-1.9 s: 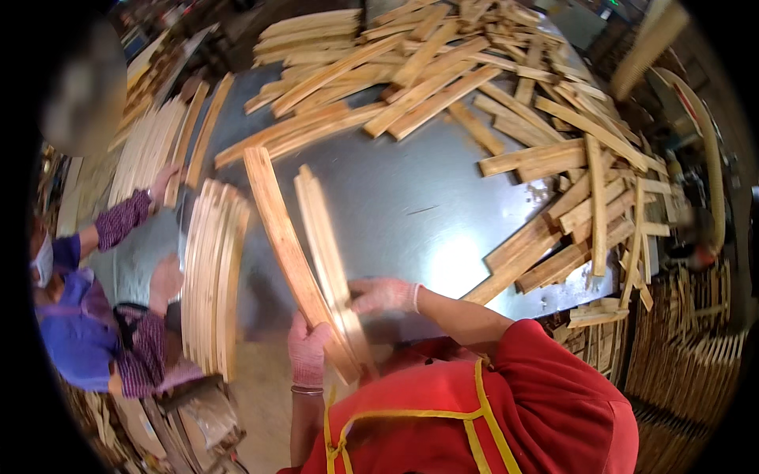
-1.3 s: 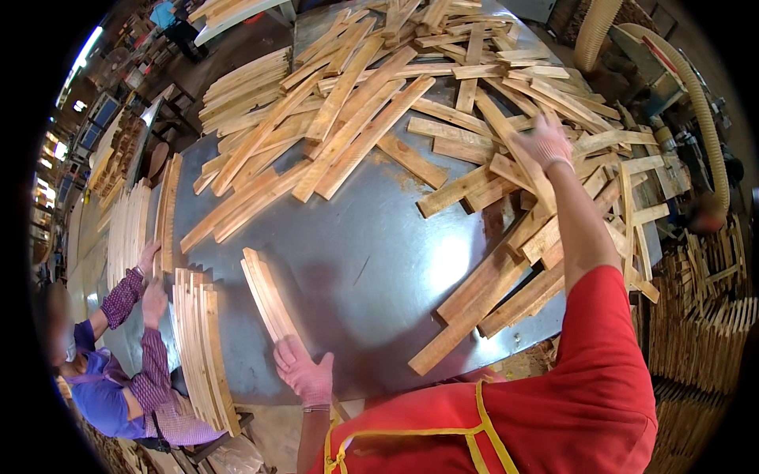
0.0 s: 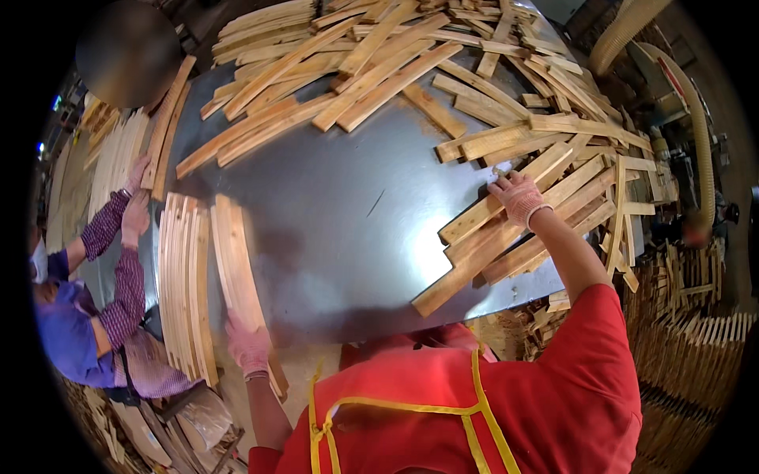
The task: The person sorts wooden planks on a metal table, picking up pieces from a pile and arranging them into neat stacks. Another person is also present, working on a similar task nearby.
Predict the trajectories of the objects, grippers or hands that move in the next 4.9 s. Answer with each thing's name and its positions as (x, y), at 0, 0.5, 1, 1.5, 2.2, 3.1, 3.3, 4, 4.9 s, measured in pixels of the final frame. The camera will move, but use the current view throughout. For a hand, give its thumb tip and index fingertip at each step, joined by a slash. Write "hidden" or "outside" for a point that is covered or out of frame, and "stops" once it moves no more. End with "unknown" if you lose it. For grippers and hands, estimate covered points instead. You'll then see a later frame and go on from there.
bundle of pale wooden planks: (241, 290) (243, 296) (243, 296) (258, 292) (247, 297) (228, 278) (212, 279) (194, 289) (203, 292)
curved wooden plank: (504, 196) (399, 276) (213, 285) (240, 285) (235, 293) hidden hidden hidden hidden
pair of wooden planks: (500, 142) (495, 136) (430, 178) (310, 266) (267, 295) (241, 278) (222, 279) (194, 295) hidden
curved wooden plank: hidden hidden hidden hidden (496, 138) (468, 160) (371, 189) (269, 288) (237, 289)
left hand: (264, 323)/(235, 305) (391, 306)/(376, 273) (231, 325)/(215, 313) (253, 310)/(235, 307) (256, 318)/(238, 310) (277, 320)/(249, 319) (255, 325)/(244, 325) (227, 323)/(210, 310) (231, 333)/(224, 327)
right hand: (499, 211)/(491, 185) (509, 138)/(510, 112) (468, 178)/(450, 158) (286, 187)/(290, 194) (284, 316)/(288, 283) (474, 167)/(457, 152) (399, 193)/(378, 173) (277, 201)/(284, 205) (440, 138)/(445, 111)

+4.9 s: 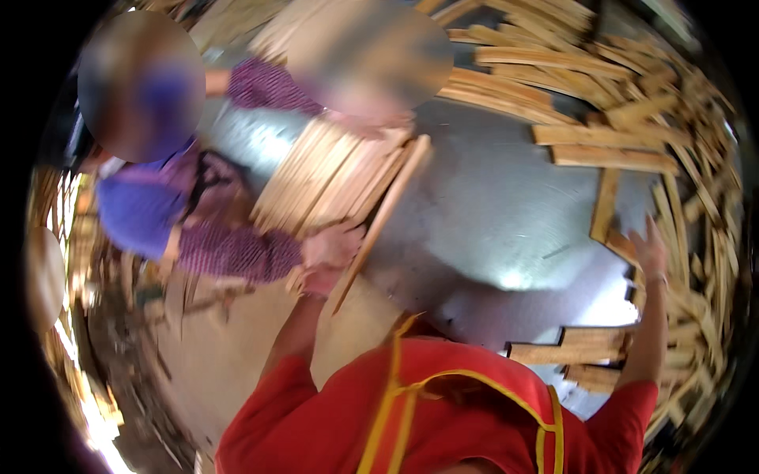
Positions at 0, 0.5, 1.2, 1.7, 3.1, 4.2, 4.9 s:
curved wooden plank: (382, 219) (396, 225) (391, 218) (367, 204) stops
curved wooden plank: (631, 255) (600, 267) (504, 232) (384, 201) (377, 208) stops
pair of wooden planks: hidden hidden hidden hidden (537, 260) (489, 211) (398, 230)
curved wooden plank: hidden hidden hidden hidden hidden (565, 217) (403, 233)
left hand: (338, 245)/(334, 234) (361, 288)/(340, 270) (366, 290)/(366, 261) (357, 267)/(344, 235) (445, 310)/(451, 279) (440, 293)/(436, 248) (368, 300)/(360, 273)
right hand: (623, 229)/(639, 210) (601, 282)/(599, 252) (507, 200)/(506, 201) (420, 200)/(430, 184) (707, 288)/(717, 271) (584, 250)/(590, 232) (394, 234)/(403, 230)

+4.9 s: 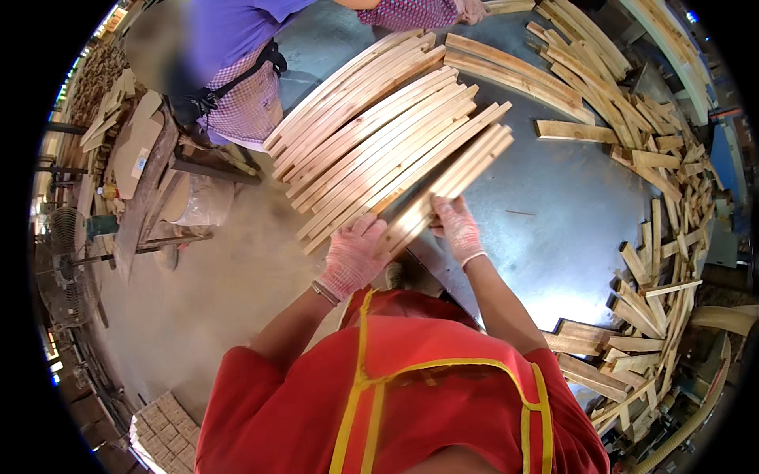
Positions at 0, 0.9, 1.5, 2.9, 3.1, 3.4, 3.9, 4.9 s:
pair of wooden planks: (439, 193) (426, 187) (426, 187) (426, 187) (426, 187) (427, 185) (413, 189) (413, 189)
curved wooden plank: (451, 198) (500, 154) (339, 143) outside hidden hidden hidden hidden
pair of wooden planks: hidden hidden (643, 313) (489, 233) (503, 234) (499, 245) (488, 229) (432, 199)
tan wooden plank: hidden hidden hidden hidden hidden (439, 193) (449, 200) (376, 147)
left hand: (390, 258)/(390, 227) (443, 146)/(443, 133) (375, 172)/(388, 150) (440, 306)/(441, 280) (384, 250)/(389, 251) (390, 243)/(397, 233) (427, 249)/(446, 235) (329, 187)/(335, 163)
right hand: (441, 196)/(443, 195) (546, 206)/(544, 197) (602, 303)/(614, 292) (481, 233)/(481, 229) (505, 228)/(493, 229) (501, 230)/(505, 226) (483, 219)/(493, 211) (470, 201)/(475, 190)

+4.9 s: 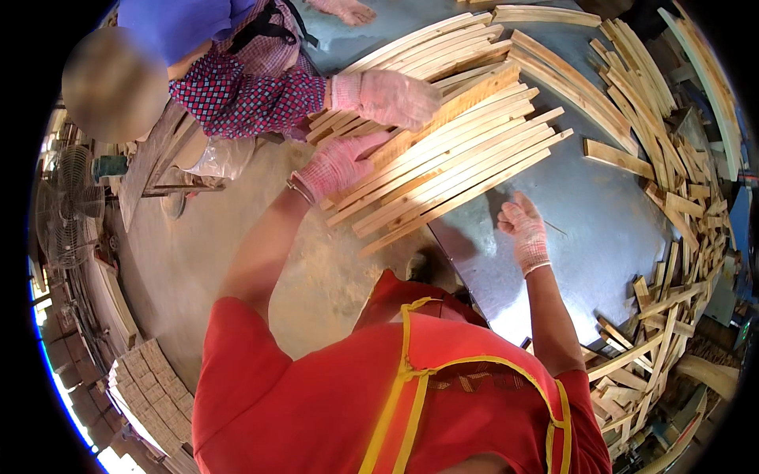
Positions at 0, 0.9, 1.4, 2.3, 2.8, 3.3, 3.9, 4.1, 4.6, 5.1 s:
tan wooden plank: (425, 128) (457, 24) hidden hidden hidden hidden hidden hidden hidden hidden
brown-faced wooden plank: hidden hidden hidden outside (480, 177) (441, 97) (433, 79) stops
tan wooden plank: hidden hidden hidden (606, 286) (606, 286) (583, 171) (560, 161) (570, 158) (528, 208) (506, 201)
tan wooden plank: hidden hidden hidden hidden (650, 306) (650, 306) (639, 259) (633, 256) (568, 229) (505, 220)
left hand: (370, 160)/(381, 136) (509, 190)/(516, 169) (329, 219)/(340, 220) (457, 216)/(425, 148) (438, 197)/(430, 160) (388, 155)/(381, 114) (455, 175)/(462, 131) (507, 193)/(525, 156) (496, 266)/(497, 252) (425, 197)/(415, 164)
right hand: (508, 203)/(513, 193) (671, 181)/(675, 162) (515, 262)/(519, 241) (452, 120)/(483, 80) (449, 180)/(457, 164) (509, 209)/(515, 188) (602, 238)/(622, 221) (601, 258)/(621, 237) (551, 208)/(544, 205) (489, 197)/(498, 199)

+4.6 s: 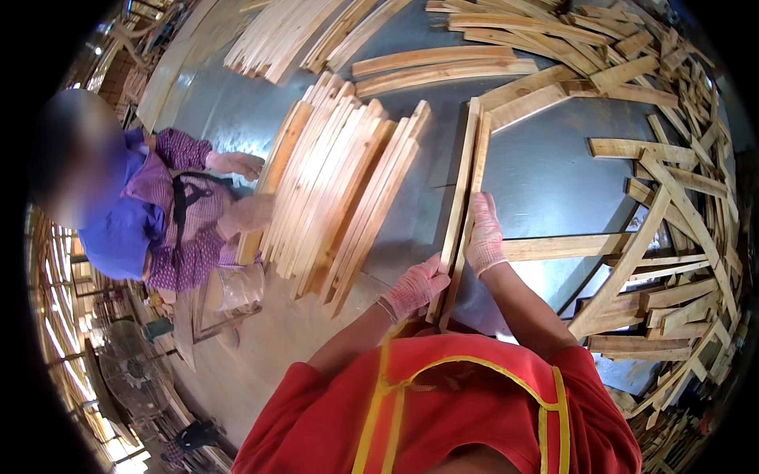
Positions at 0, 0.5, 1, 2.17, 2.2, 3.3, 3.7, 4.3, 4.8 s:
tan wooden plank: (457, 207) (436, 214) (377, 201) (395, 233) (395, 233) hidden hidden hidden hidden
tan wooden plank: (472, 213) (405, 246) (397, 214) (404, 236) (404, 236) hidden hidden hidden hidden
tan wooden plank: (563, 246) (563, 246) (563, 246) (409, 228) (407, 228) (412, 217) (412, 217) hidden hidden
curved wooden plank: (629, 263) (629, 263) (629, 263) (423, 235) (421, 235) (412, 222) (412, 222) hidden hidden
tan wooden plank: hidden hidden hidden hidden hidden (621, 274) (563, 260) (404, 218) (401, 226)
pair of wooden planks: hidden hidden hidden hidden hidden (670, 269) (656, 272) (553, 252) (500, 225)
left hand: (449, 279)/(450, 264) (361, 256)/(343, 234) (375, 270)/(353, 230) (343, 280)/(345, 256) (342, 280)/(345, 255) (479, 268)/(482, 223) (508, 294)/(515, 264) (385, 274)/(373, 244) (456, 291)/(446, 263)
right hand: (476, 193)/(477, 191) (406, 225)/(425, 218) (482, 208)/(494, 191) (433, 187)/(444, 199) (431, 190)/(443, 199) (630, 282)/(624, 271) (633, 281)/(636, 260) (539, 260)/(540, 235) (576, 205)/(576, 180)

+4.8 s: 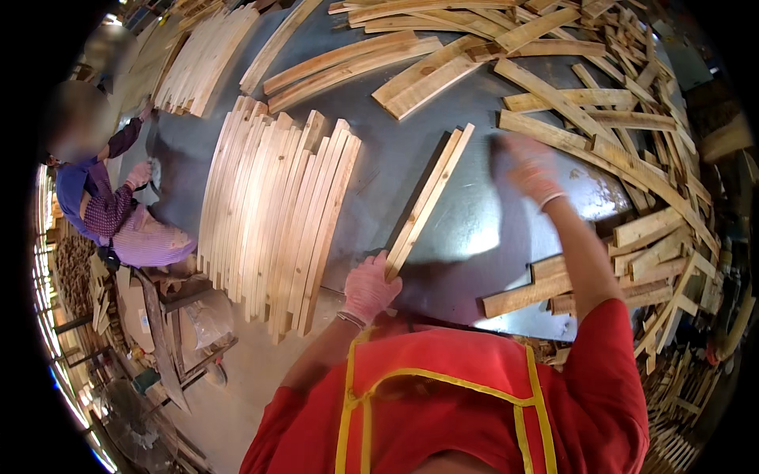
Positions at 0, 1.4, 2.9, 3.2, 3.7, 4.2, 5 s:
pair of wooden planks: (425, 207) (336, 226) (336, 226) hidden hidden hidden hidden
tan wooden plank: hidden (550, 173) (350, 221) (334, 237) (334, 237) hidden hidden
brown wooden plank: hidden hidden (535, 160) (491, 185) (476, 246) (359, 230) (363, 220)
curved wooden plank: hidden (569, 113) (569, 113) (569, 113) (562, 111) (480, 134) hidden
left hand: (396, 282)/(381, 256) (267, 274)/(251, 256) (354, 283)/(344, 250) (445, 268)/(446, 231) (442, 289)/(437, 256) (360, 280)/(348, 253) (350, 282)/(333, 257)
right hand: (502, 169)/(497, 144) (505, 171)/(503, 143) (549, 182)/(555, 152) (529, 199)/(527, 179) (566, 127)/(573, 100) (480, 156)/(479, 131) (571, 217)/(555, 185)

